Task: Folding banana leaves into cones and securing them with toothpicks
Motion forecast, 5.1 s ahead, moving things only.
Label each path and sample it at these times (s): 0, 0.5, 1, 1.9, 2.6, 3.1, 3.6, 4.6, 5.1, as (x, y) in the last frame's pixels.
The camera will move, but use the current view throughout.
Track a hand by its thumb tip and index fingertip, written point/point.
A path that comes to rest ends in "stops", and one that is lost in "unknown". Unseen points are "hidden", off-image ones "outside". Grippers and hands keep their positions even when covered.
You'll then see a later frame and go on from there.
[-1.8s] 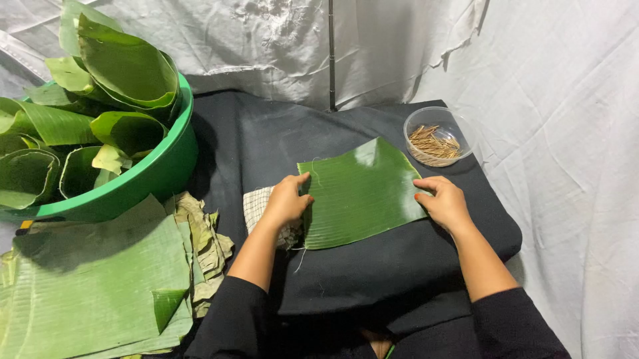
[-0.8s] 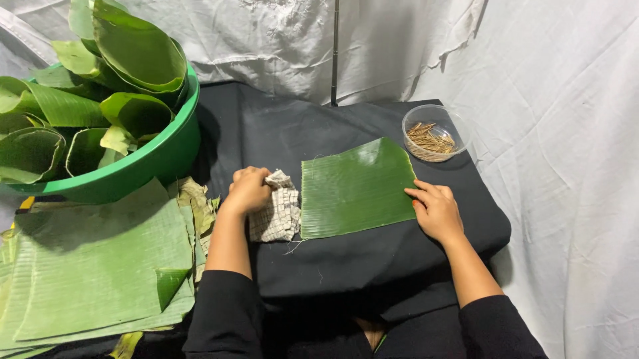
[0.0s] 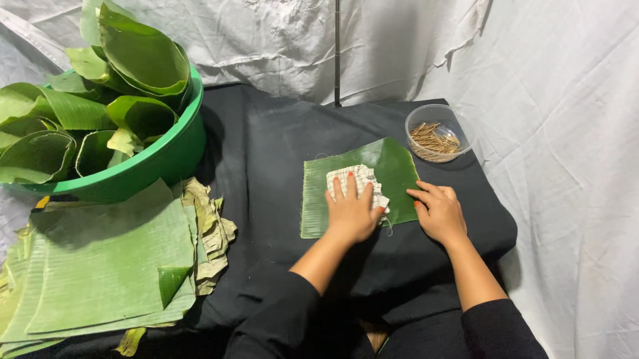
white checked cloth: (356, 194) (360, 203) (323, 205) (325, 201) (356, 187) (317, 188) (358, 183) (361, 193) (317, 197)
left hand: (382, 208)/(370, 187) (383, 203)/(374, 185) (345, 199)/(335, 183) (346, 197)/(336, 179) (378, 185)/(370, 168) (336, 182)/(326, 167) (381, 179)/(371, 163) (386, 194)/(377, 175) (337, 192)/(329, 175)

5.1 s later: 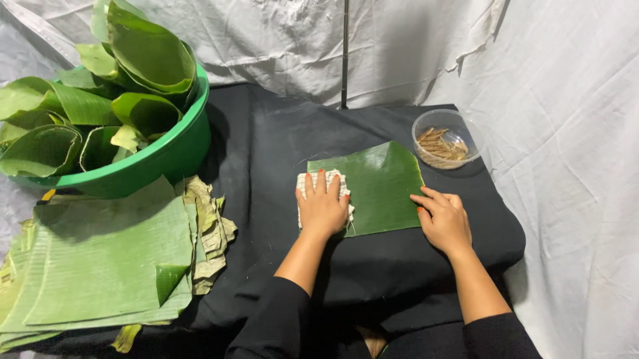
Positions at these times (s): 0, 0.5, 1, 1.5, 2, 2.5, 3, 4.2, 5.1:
white checked cloth: (323, 200) (347, 200) (367, 204) (367, 204) (358, 203) (404, 196) (336, 200) (351, 177) (345, 188)
left hand: (343, 196)/(336, 179) (370, 198)/(359, 179) (362, 191)/(353, 173) (310, 220)/(303, 193) stops
right hand: (422, 211)/(413, 199) (421, 210)/(413, 199) (422, 211)/(413, 199) (389, 196)/(392, 187) (335, 216)/(337, 194) (383, 204)/(387, 184) (319, 215)/(318, 193) (334, 186)/(334, 168) (327, 201)/(326, 180)

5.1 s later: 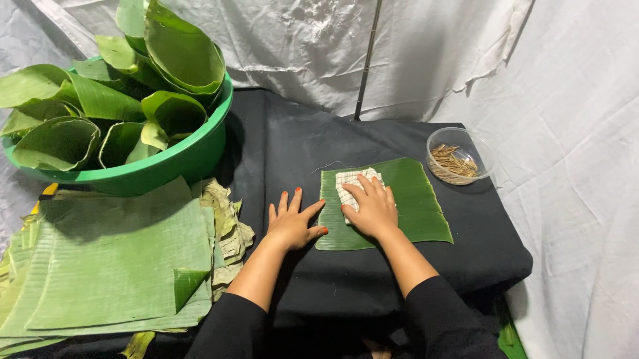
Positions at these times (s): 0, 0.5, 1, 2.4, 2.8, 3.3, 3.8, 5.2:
green banana leaf sheet: (381, 205) (381, 205) (381, 205) (381, 205) (383, 204) (385, 199) (383, 193) (367, 211)
white checked cloth: (362, 195) (411, 196) (355, 210) (483, 216) (488, 217) stops
left hand: (325, 228)/(321, 201) (324, 228)/(322, 202) (326, 227)/(321, 201) (329, 242)/(331, 214) (323, 253)/(328, 222) (320, 233)/(326, 231) (318, 222)/(324, 217) (300, 184)/(299, 175)
right hand: (344, 208)/(343, 187) (391, 203)/(394, 185) (336, 224)/(336, 203) (464, 221)/(465, 211) (445, 234)/(446, 225) (440, 241)/(444, 225) (451, 228)/(447, 221) (414, 170)/(416, 173)

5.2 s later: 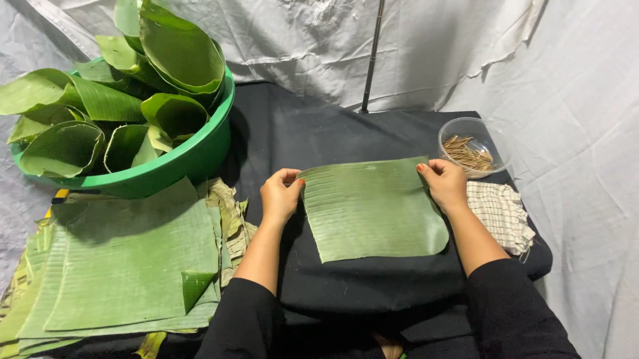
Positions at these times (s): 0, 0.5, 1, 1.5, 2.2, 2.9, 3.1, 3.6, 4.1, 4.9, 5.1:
green banana leaf sheet: (371, 209) (372, 213) (372, 214) (372, 214) (373, 217) (374, 220) (370, 216) (365, 212) (365, 204) (365, 199) (368, 195)
left hand: (302, 183)/(301, 174) (300, 189)/(299, 176) (299, 189)/(298, 176) (298, 189)/(298, 174) (300, 187)/(304, 182) (307, 190)/(312, 183) (303, 187)/(309, 180) (296, 180)/(302, 174) (300, 181)/(304, 175) (307, 194)/(315, 184) (307, 192)/(310, 181)
right hand: (419, 166)/(422, 169) (420, 177)/(424, 157) (421, 177)/(424, 159) (422, 178)/(424, 159) (426, 171)/(428, 153) (418, 171)/(420, 156) (437, 159)/(431, 155) (443, 157)/(416, 168) (438, 155)/(412, 165) (402, 176)/(411, 162) (392, 182)/(399, 164)

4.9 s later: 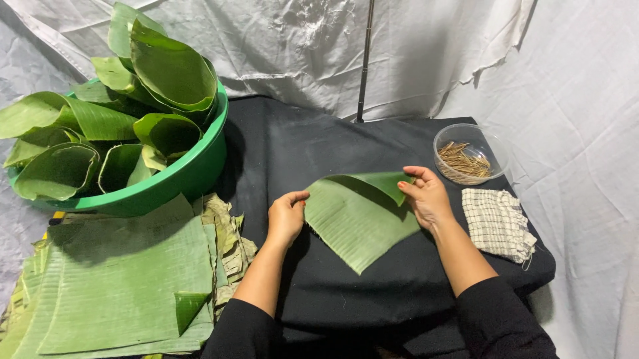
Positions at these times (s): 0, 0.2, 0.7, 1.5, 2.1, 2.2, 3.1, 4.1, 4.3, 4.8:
green banana leaf sheet: (361, 209) (364, 206) (363, 209) (359, 209) (354, 203) (352, 203) (347, 206) (344, 204) (342, 203) (345, 198)
left hand: (303, 206)/(311, 195) (303, 204)/(306, 193) (307, 214)/(302, 198) (294, 209)/(300, 195) (305, 199)/(303, 198) (303, 191)/(303, 193) (297, 188)/(300, 194) (292, 189)/(294, 192) (289, 190)/(292, 194) (291, 201)/(292, 173)
right hand: (399, 185)/(407, 171) (388, 191)/(395, 173) (382, 204)/(378, 189) (381, 242)/(372, 205) (386, 211)/(376, 198) (397, 227)/(373, 199) (381, 214)/(385, 220) (390, 191)/(375, 199) (375, 214)/(377, 210) (378, 204)/(382, 205)

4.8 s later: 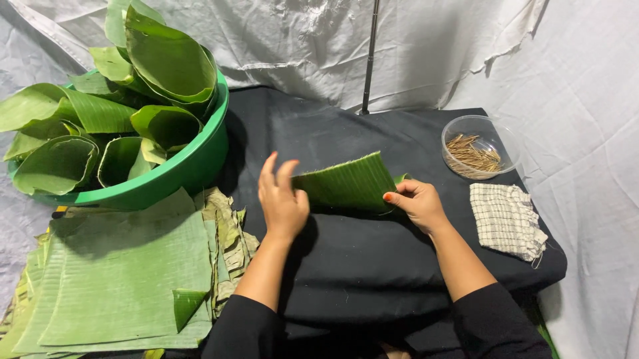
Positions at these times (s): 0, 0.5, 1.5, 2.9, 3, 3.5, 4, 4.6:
green banana leaf sheet: (349, 189) (350, 196) (361, 206) (369, 209) (369, 212) (371, 213) (371, 195) (374, 202)
left hand: (294, 192)/(296, 164) (339, 227)/(338, 169) (338, 241)/(345, 197) (356, 250)/(355, 211) (356, 246)/(358, 225) (352, 221)/(358, 228) (358, 213)/(358, 214) (360, 200)/(362, 203)
right hand: (384, 197)/(388, 198) (382, 208)/(389, 209) (395, 196)/(390, 199) (397, 204)/(399, 191) (398, 206)/(401, 192) (401, 201)/(399, 185) (396, 187)/(395, 191) (396, 177)/(407, 189)

